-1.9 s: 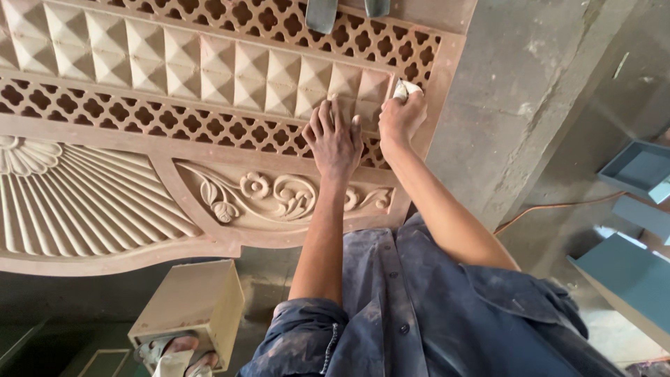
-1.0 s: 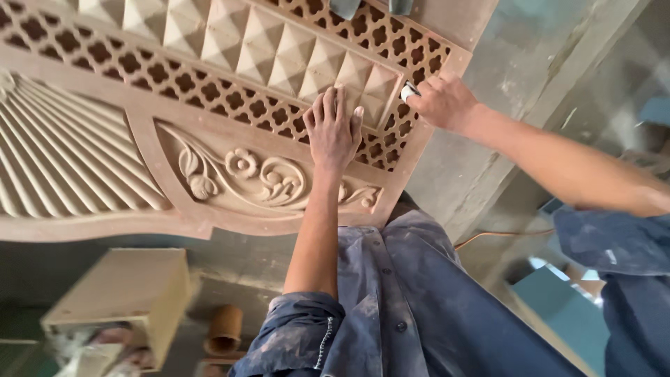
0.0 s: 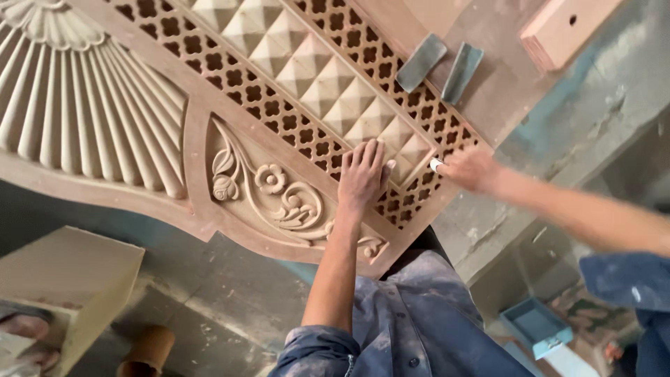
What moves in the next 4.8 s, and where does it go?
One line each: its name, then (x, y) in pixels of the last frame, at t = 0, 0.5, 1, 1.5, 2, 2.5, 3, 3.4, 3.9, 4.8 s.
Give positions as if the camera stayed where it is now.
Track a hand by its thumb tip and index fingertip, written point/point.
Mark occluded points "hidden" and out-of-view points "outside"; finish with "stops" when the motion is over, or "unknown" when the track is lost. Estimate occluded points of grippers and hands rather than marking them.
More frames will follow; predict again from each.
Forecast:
small folded piece of grey sandpaper: hidden hidden hidden (437, 138) (440, 143) (442, 149) (445, 154) (433, 157) (431, 150) (448, 151)
left hand: (390, 164)/(379, 140) (384, 150)/(369, 137) (407, 159)/(386, 152) (408, 156)/(386, 149) (412, 154)/(386, 149) (411, 153)/(386, 147) (410, 154)/(385, 148) (409, 151)/(385, 146) (413, 146)/(388, 141) (417, 148)/(393, 141)
right hand: (444, 174)/(440, 168) (432, 156)/(426, 154) (437, 145)/(436, 148) (441, 133)/(441, 140) (445, 153)/(438, 152) (458, 136)/(453, 135) (446, 150)/(444, 157) (440, 157)/(433, 154) (446, 158)/(442, 154) (453, 142)/(448, 151)

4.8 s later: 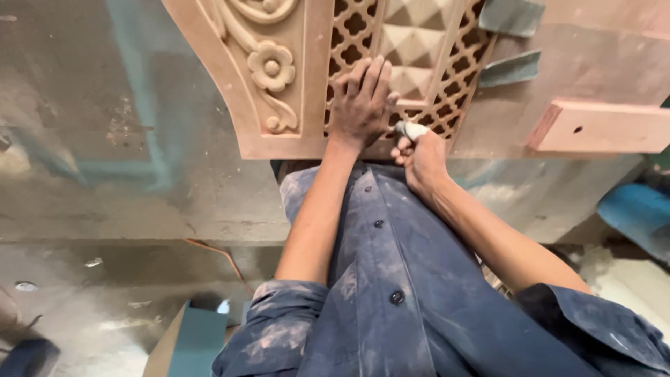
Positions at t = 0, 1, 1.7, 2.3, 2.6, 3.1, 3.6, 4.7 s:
small folded piece of grey sandpaper: (400, 128) (382, 125) (393, 126) (402, 126) (391, 133) (368, 141) (364, 133) hidden
left hand: (394, 92)/(385, 63) (380, 104)/(372, 70) (385, 101)/(378, 67) (378, 101)/(370, 70) (376, 112)/(369, 78) (349, 132)/(354, 102) (337, 131)/(349, 102) (345, 116)/(352, 90)
right hand: (411, 125)/(400, 127) (387, 132)/(386, 134) (414, 140)/(413, 135) (425, 140)/(418, 132) (397, 141)/(390, 141) (372, 149)/(372, 143) (365, 136)/(367, 132) (401, 137)/(397, 127)

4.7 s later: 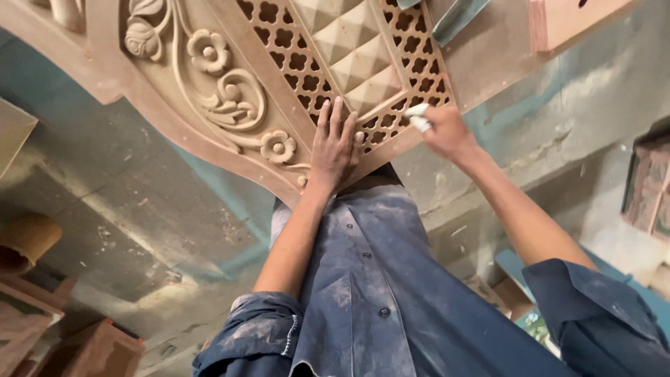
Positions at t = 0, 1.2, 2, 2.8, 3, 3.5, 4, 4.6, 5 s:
small folded piece of grey sandpaper: hidden (401, 147) (373, 102) (393, 130) (393, 122) (395, 118) hidden hidden hidden
left hand: (359, 133)/(352, 111) (392, 147)/(395, 139) (353, 136)/(356, 130) (380, 122)/(386, 117) (385, 119)/(391, 113) (396, 115)/(382, 105) (367, 120)/(361, 115) (365, 124)/(359, 119) (358, 128)/(356, 122)
right hand: (415, 118)/(408, 112) (423, 139)/(404, 140) (390, 105)/(387, 103) (417, 116)/(398, 121) (416, 129)/(403, 127) (417, 118)/(400, 111) (391, 106)/(385, 104) (399, 100)/(392, 98) (384, 108)/(376, 105)

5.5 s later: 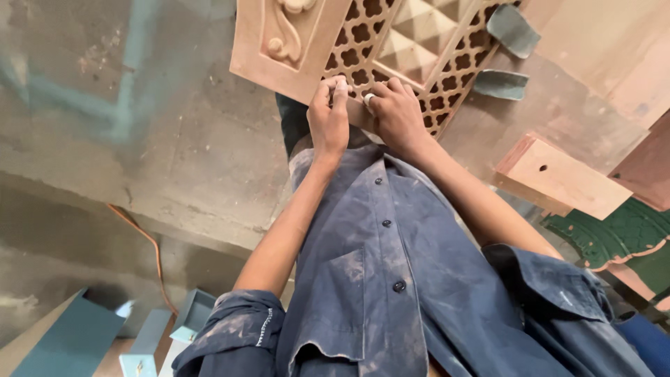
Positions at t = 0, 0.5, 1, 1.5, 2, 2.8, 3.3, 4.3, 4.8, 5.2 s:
small folded piece of grey sandpaper: hidden hidden hidden hidden hidden hidden hidden (415, 71) (365, 88) (373, 84)
left hand: (341, 83)/(345, 83) (348, 91)/(351, 89) (343, 89)/(346, 93) (336, 93)/(341, 97) (335, 90)/(339, 94) (319, 89)/(325, 93) (323, 91)/(328, 95) (344, 97)/(340, 75) (334, 108)/(328, 85) (346, 105)/(340, 81)
right hand: (374, 109)/(374, 107) (384, 103)/(382, 95) (364, 88)/(367, 84) (367, 88)/(367, 83) (371, 87)/(375, 85) (339, 92)/(349, 89) (366, 76)/(364, 77) (413, 73)/(411, 68) (368, 107)/(368, 99) (379, 92)/(378, 89)

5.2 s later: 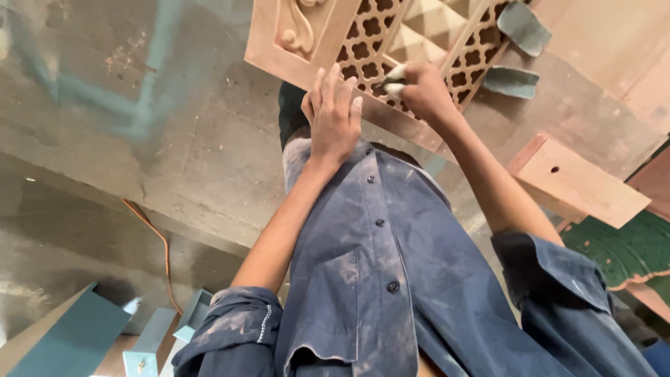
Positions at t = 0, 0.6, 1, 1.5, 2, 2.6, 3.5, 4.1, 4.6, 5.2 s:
small folded piece of grey sandpaper: (384, 84) (382, 90) (388, 94) (396, 99) (404, 103) (401, 106) (383, 80) (377, 75) (389, 101) (399, 75)
left hand: (357, 103)/(351, 80) (359, 103)/(353, 82) (362, 103)/(356, 83) (361, 102)/(354, 82) (365, 100)/(360, 82) (373, 101)/(368, 82) (383, 78)/(383, 79) (386, 75)/(384, 74) (386, 107)/(392, 100) (394, 81)/(401, 73)
right hand: (390, 92)/(389, 89) (390, 97)/(386, 97) (404, 97)/(401, 94) (410, 91)/(405, 88) (412, 113)/(407, 109) (402, 112)/(401, 107) (386, 86)/(393, 55) (383, 81)/(388, 57) (391, 104)/(398, 84) (421, 71)/(446, 38)

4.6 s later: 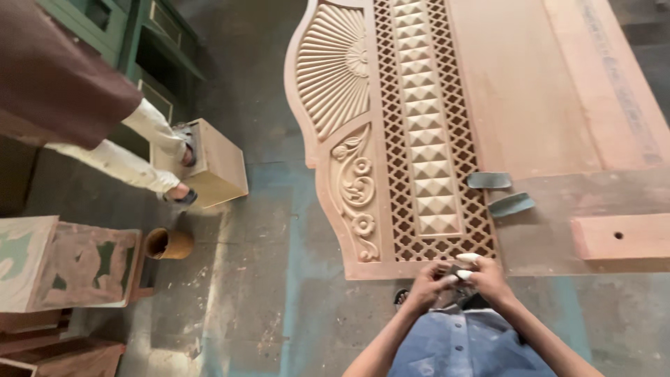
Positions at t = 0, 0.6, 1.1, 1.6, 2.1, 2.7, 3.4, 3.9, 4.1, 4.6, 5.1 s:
small folded piece of grey sandpaper: (455, 269) (450, 250) hidden hidden hidden hidden hidden hidden hidden hidden hidden
left hand: (455, 274)/(456, 267) (450, 255)/(450, 248) (459, 261)/(462, 251) (427, 253)/(427, 239) (411, 250)/(409, 236) (427, 232)/(426, 230) (413, 239)/(412, 236) (422, 240)/(417, 238) (430, 251)/(425, 247) (422, 244)/(419, 224) (424, 247)/(419, 224)
right hand: (459, 271)/(455, 256) (462, 239)/(461, 214) (467, 230)/(468, 202) (466, 212)/(476, 182) (466, 220)/(473, 195) (471, 218)/(481, 195) (468, 217)/(478, 195) (464, 217)/(474, 193) (462, 216)/(472, 192) (453, 245)/(446, 220) (450, 244)/(452, 212)

